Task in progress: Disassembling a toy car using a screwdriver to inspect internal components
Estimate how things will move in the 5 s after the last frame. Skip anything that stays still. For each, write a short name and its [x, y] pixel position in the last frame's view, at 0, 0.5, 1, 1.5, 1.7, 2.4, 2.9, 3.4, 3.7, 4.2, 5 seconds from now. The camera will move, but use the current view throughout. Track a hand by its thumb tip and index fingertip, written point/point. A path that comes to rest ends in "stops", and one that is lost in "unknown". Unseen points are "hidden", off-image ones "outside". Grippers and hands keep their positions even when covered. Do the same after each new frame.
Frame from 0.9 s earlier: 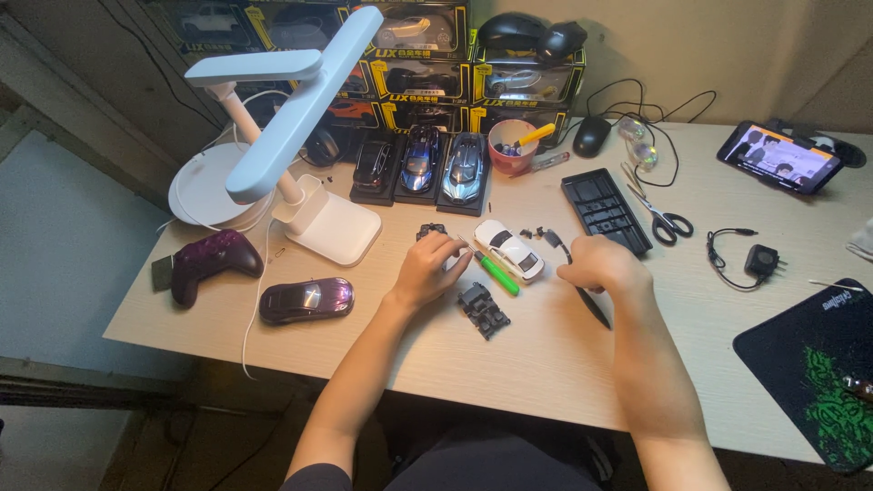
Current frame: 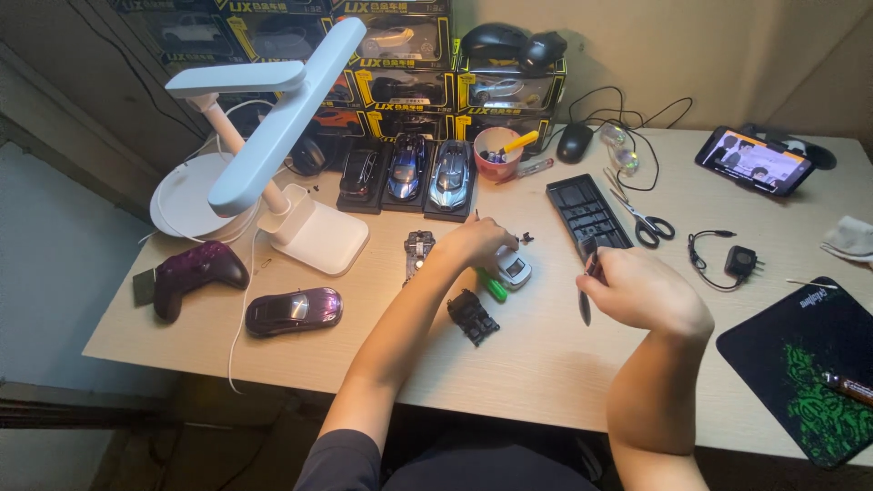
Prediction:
white toy car body shell: [505, 262] [514, 246] [453, 172] [453, 189] [471, 200] [494, 213] [494, 212] [478, 199] [477, 198] [481, 203] [474, 236]
black toothbrush: [587, 282] [588, 282] [591, 222] [551, 228] [533, 236] [518, 242] [521, 245] [564, 235] [558, 229] [538, 236] [540, 242]
left hand: [491, 276]/[512, 251] [499, 263]/[523, 240] [434, 143]/[468, 142] [443, 155]/[478, 169] [465, 162]/[499, 183] [497, 179]/[519, 195] [501, 181]/[519, 197] [494, 204]/[494, 183] [479, 217]/[478, 168] [484, 222]/[492, 166] [481, 245]/[491, 201]
right hand: [589, 272]/[602, 287] [590, 274]/[599, 288] [582, 223]/[586, 223] [533, 220]/[539, 223] [494, 222]/[494, 217] [497, 227]/[500, 229] [497, 233]/[504, 245] [548, 214]/[555, 207] [541, 218]/[531, 206] [522, 224]/[502, 219] [514, 238]/[495, 227]

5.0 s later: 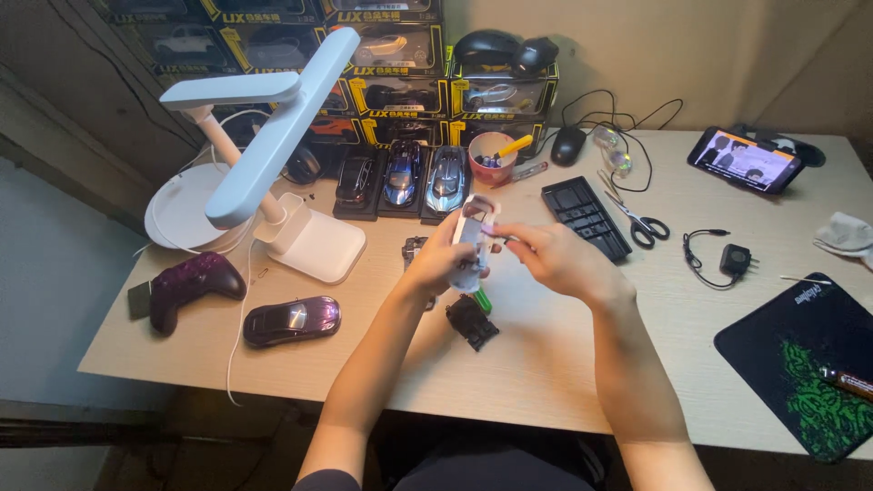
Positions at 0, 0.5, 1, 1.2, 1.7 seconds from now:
white toy car body shell: [472, 243] [471, 260] stops
black toothbrush: [537, 247] [530, 251] [527, 269] [531, 246] [535, 241]
left hand: [479, 251]/[488, 207] [473, 274]/[481, 228] stops
right hand: [511, 244]/[492, 233] [503, 248]/[491, 245] [502, 268]/[489, 265] [509, 245]/[496, 237] [511, 237]/[501, 224]

